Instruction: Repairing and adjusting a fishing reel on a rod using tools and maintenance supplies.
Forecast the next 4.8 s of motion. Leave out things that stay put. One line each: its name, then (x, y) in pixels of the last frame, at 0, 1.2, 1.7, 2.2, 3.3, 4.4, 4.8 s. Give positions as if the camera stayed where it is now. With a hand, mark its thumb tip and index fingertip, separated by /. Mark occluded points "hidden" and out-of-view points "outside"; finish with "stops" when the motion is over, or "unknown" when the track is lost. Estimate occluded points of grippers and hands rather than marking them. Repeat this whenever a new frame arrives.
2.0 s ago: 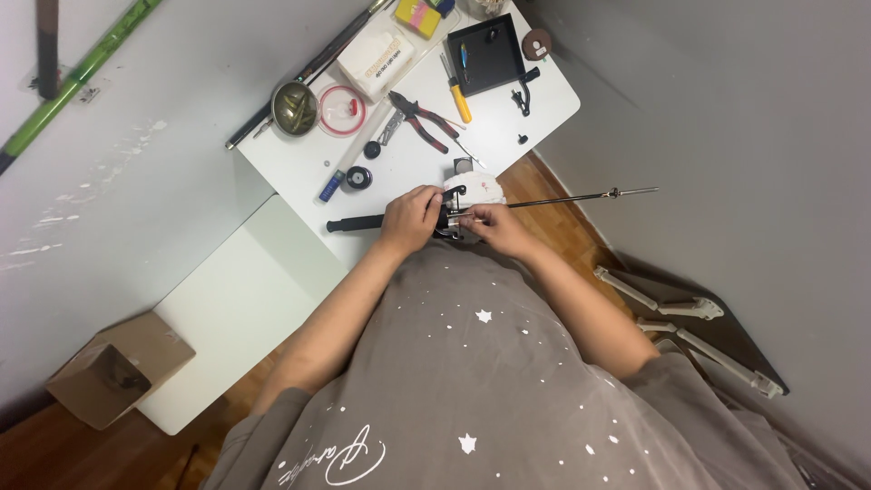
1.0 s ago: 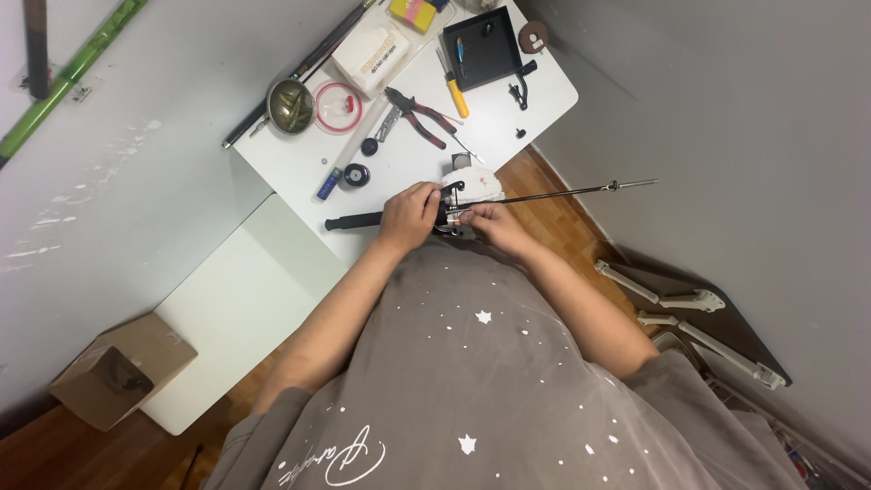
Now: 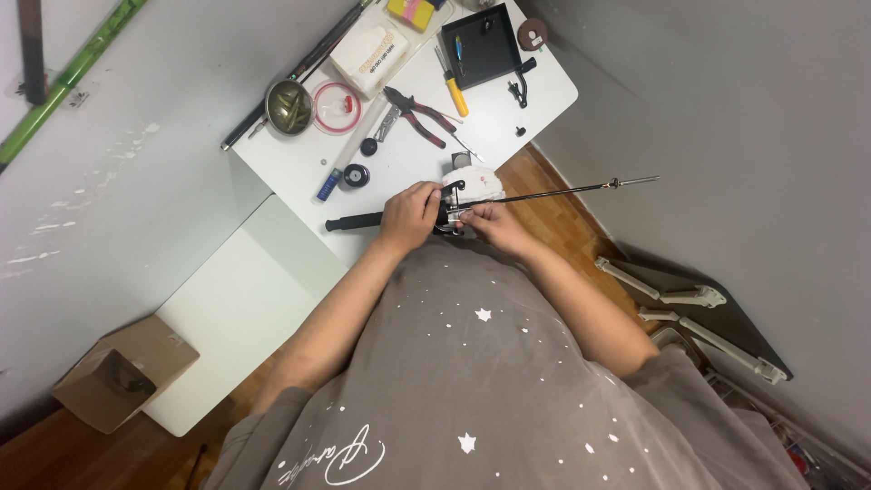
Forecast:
right hand: (464, 215)/(459, 228) (463, 218)/(465, 229) (460, 205)/(462, 213) (461, 210)/(463, 210) (457, 200)/(458, 213) (462, 219)/(459, 231) (463, 220)/(463, 231)

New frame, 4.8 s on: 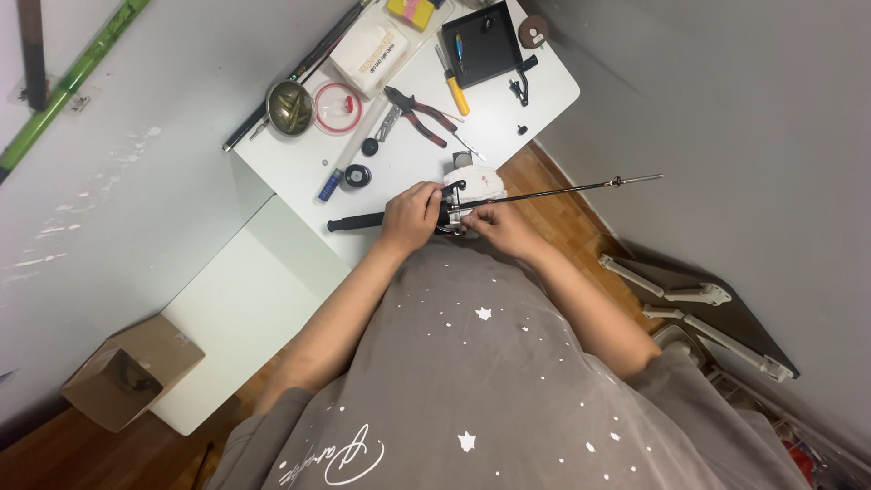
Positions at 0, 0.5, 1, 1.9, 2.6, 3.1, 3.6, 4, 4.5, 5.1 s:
right hand: (466, 220)/(465, 231) (463, 215)/(462, 216) (462, 202)/(462, 203) (463, 203)/(468, 203) (463, 209)/(467, 211) (463, 205)/(468, 206) (464, 218)/(468, 216) (464, 216)/(465, 216) (464, 208)/(466, 207) (462, 200)/(466, 198)

